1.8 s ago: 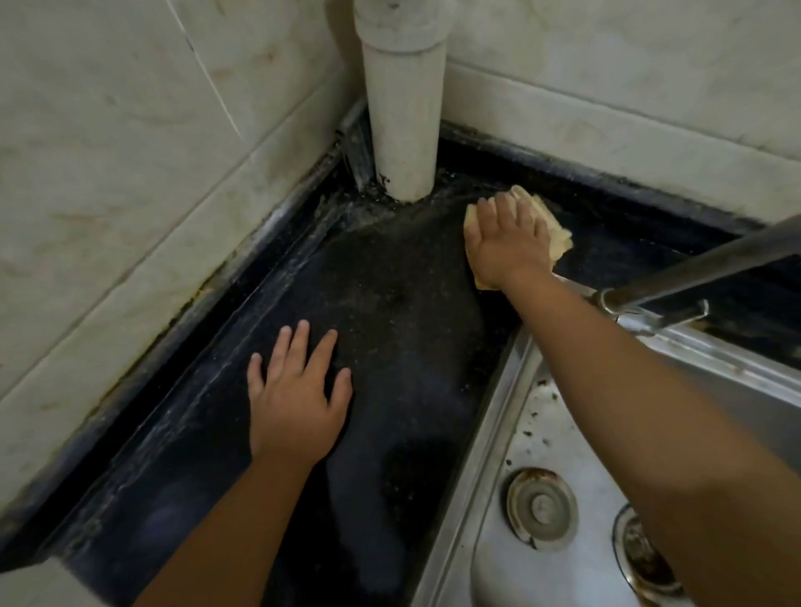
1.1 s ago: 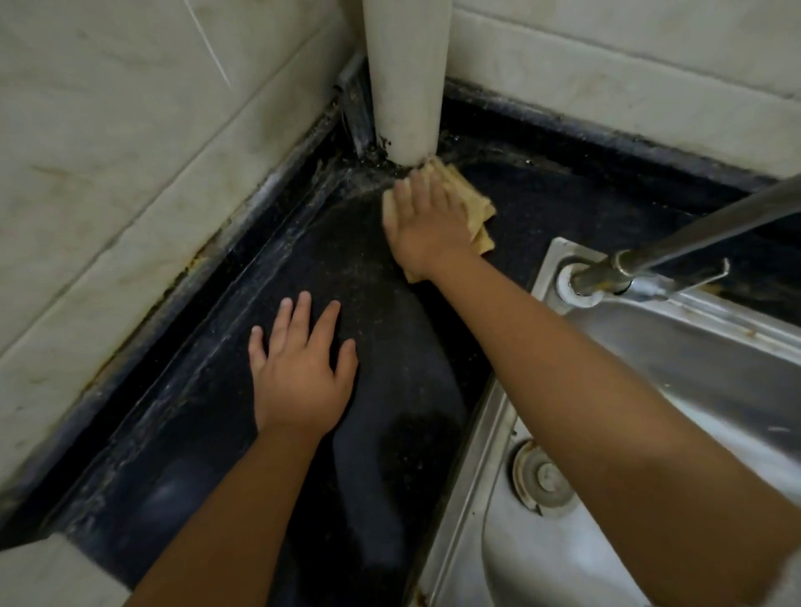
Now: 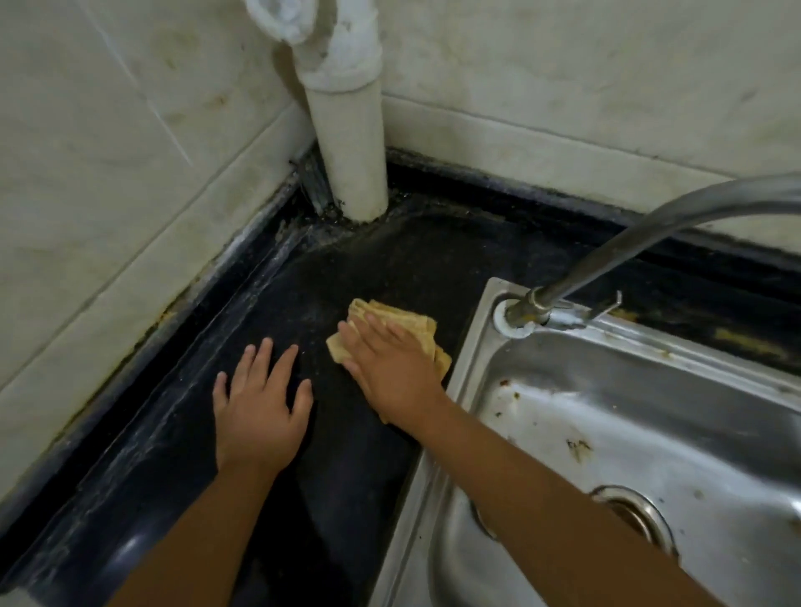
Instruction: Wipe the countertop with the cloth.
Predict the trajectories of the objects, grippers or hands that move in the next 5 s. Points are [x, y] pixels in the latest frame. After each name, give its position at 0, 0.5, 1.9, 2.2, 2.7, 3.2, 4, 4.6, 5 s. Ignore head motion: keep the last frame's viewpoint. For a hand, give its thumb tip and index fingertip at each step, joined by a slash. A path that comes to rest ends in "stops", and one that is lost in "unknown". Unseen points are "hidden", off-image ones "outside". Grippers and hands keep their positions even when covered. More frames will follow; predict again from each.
yellow cloth: [398, 340] [533, 429] outside outside outside outside outside outside [645, 302]
left hand: [304, 370]/[290, 335] [332, 362]/[326, 322] outside outside outside outside [756, 369]/[727, 320] [743, 382]/[723, 324] [671, 429]/[641, 371]
right hand: [348, 347]/[342, 322] [565, 408]/[591, 352] outside outside outside outside outside/[767, 306] outside/[774, 324] [620, 309]/[582, 282]

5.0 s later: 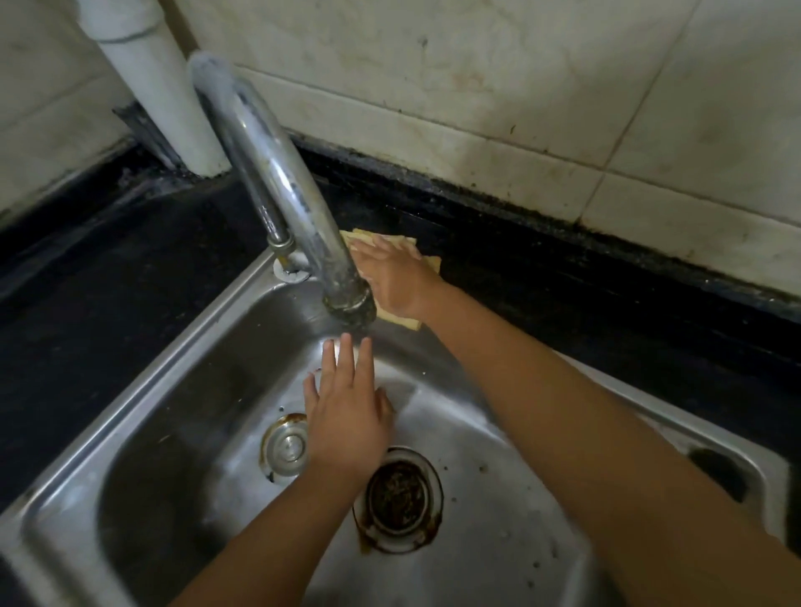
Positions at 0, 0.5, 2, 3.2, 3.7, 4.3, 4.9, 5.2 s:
yellow cloth: [398, 269] [526, 363] [691, 389] outside outside outside hidden outside
left hand: [377, 381]/[358, 326] [459, 369]/[464, 304] [526, 361]/[512, 311] [708, 480]/[704, 409] outside outside outside outside/[159, 546]
right hand: [361, 271]/[341, 248] [514, 361]/[503, 306] [687, 385]/[681, 336] outside outside outside unknown

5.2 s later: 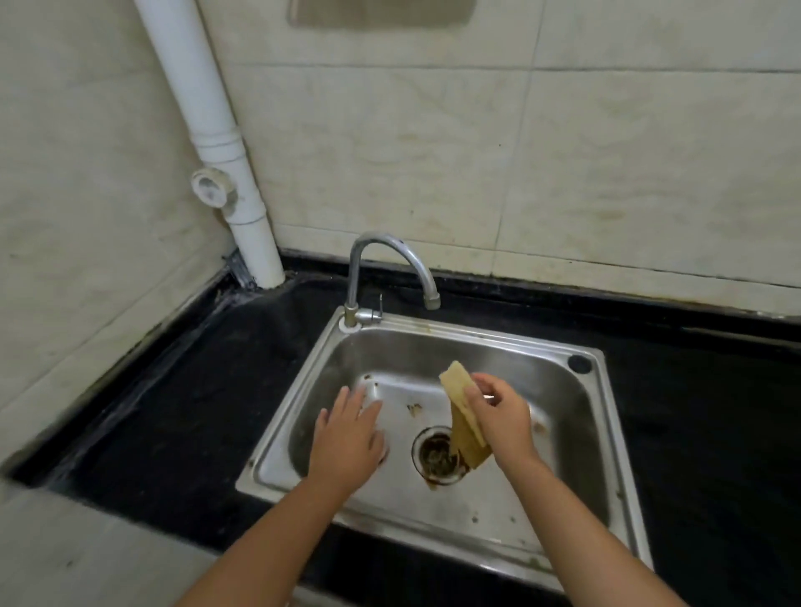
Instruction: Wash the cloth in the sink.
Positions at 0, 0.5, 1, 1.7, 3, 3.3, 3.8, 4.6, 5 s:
yellow cloth: [464, 413] [435, 347] [423, 356] [419, 347] [427, 352] [426, 355] [429, 355] [427, 353] [427, 362]
left hand: [379, 422]/[380, 389] [375, 332]/[374, 303] [374, 305]/[381, 280] [378, 289]/[378, 294] [378, 297]/[381, 298] [378, 297]/[381, 298] [378, 297]/[382, 297] [376, 309]/[380, 299] [417, 343]/[429, 351]
right hand: [468, 385]/[465, 378] [439, 328]/[437, 322] [436, 337]/[434, 334] [433, 330]/[434, 326] [444, 338]/[445, 335] [443, 341]/[445, 339] [447, 343]/[448, 340] [446, 343]/[447, 338] [441, 353]/[454, 341]

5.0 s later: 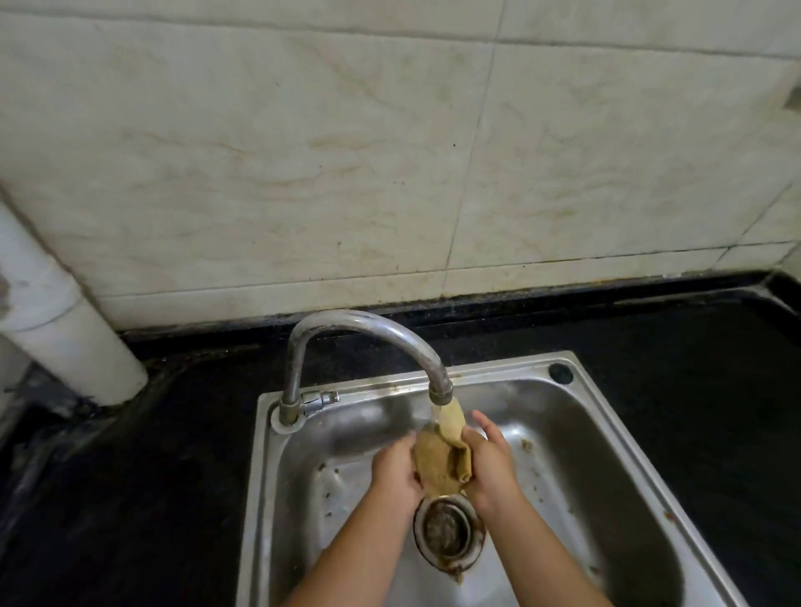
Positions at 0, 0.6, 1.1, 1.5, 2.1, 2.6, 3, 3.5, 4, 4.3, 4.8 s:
yellow cloth: [442, 451] [445, 445] [439, 453] [433, 435] [435, 437] [420, 425] [432, 445] [433, 452] [435, 456] [440, 448] [430, 437]
left hand: [418, 429]/[433, 432] [411, 411]/[411, 412] [412, 421]/[422, 415] [406, 424]/[410, 432] [397, 400]/[414, 403] [390, 397]/[386, 393] [340, 388]/[329, 374] [340, 395]/[331, 381] [390, 441]/[407, 452] [415, 424]/[415, 421] [397, 395]/[417, 406]
right hand: [456, 432]/[463, 410] [452, 406]/[441, 413] [438, 404]/[437, 416] [445, 391]/[434, 389] [437, 403]/[444, 423] [430, 383]/[434, 394] [437, 387]/[439, 404] [432, 400]/[435, 411] [430, 407]/[433, 414] [444, 408]/[449, 418] [430, 415]/[425, 419]

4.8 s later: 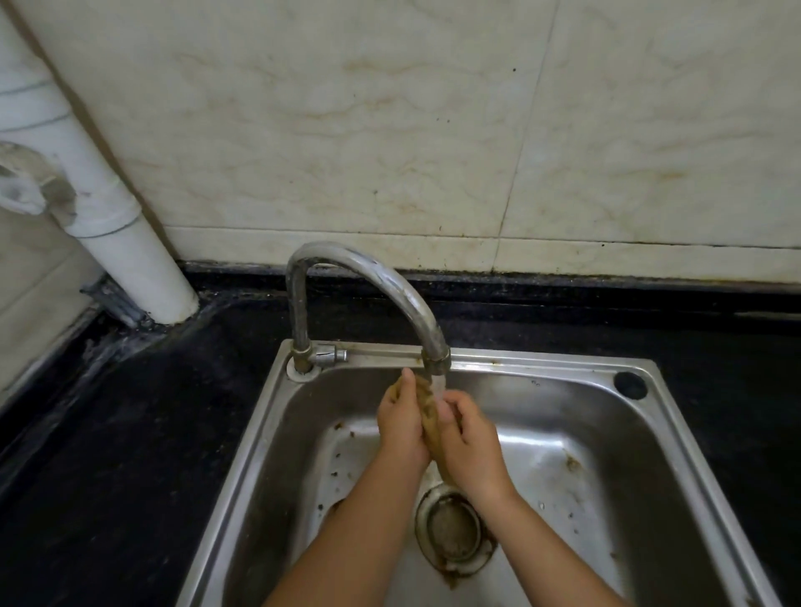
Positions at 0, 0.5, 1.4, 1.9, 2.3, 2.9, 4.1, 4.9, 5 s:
yellow cloth: [431, 423] [440, 428] [446, 427] [456, 438] [455, 436] [452, 423] [451, 440] [449, 428] [455, 434]
left hand: [409, 371]/[427, 387] [410, 392]/[424, 397] [422, 385]/[410, 376] [430, 387]/[451, 400] [425, 387]/[447, 400] [410, 370]/[432, 383] [415, 386]/[441, 396] [441, 402]/[443, 385] [445, 404]/[452, 389]
right hand: [433, 398]/[424, 399] [462, 377]/[455, 389] [471, 381]/[468, 395] [455, 385]/[455, 400] [452, 386]/[446, 409] [473, 374]/[472, 396] [469, 390]/[469, 414] [466, 417]/[481, 406] [463, 405]/[452, 413]

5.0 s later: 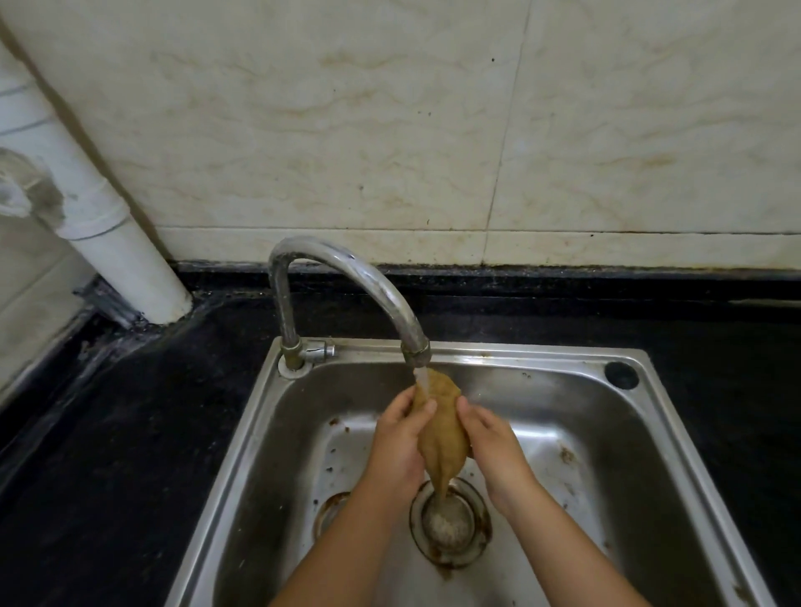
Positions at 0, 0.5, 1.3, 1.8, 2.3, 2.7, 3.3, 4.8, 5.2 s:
yellow cloth: [442, 428] [424, 423] [435, 444] [446, 447] [446, 436] [437, 442] [439, 444] [434, 448] [440, 444]
left hand: [433, 398]/[440, 383] [414, 377]/[429, 393] [410, 374]/[431, 396] [414, 387]/[430, 398] [419, 385]/[436, 396] [418, 374]/[443, 392] [421, 376]/[439, 387] [429, 379]/[449, 396] [408, 366]/[439, 392]
right hand: [450, 399]/[440, 407] [431, 417]/[409, 433] [443, 373]/[437, 395] [451, 387]/[457, 409] [447, 392]/[451, 393] [434, 372]/[436, 384] [449, 380]/[449, 394] [424, 390]/[422, 388] [447, 395]/[446, 414]

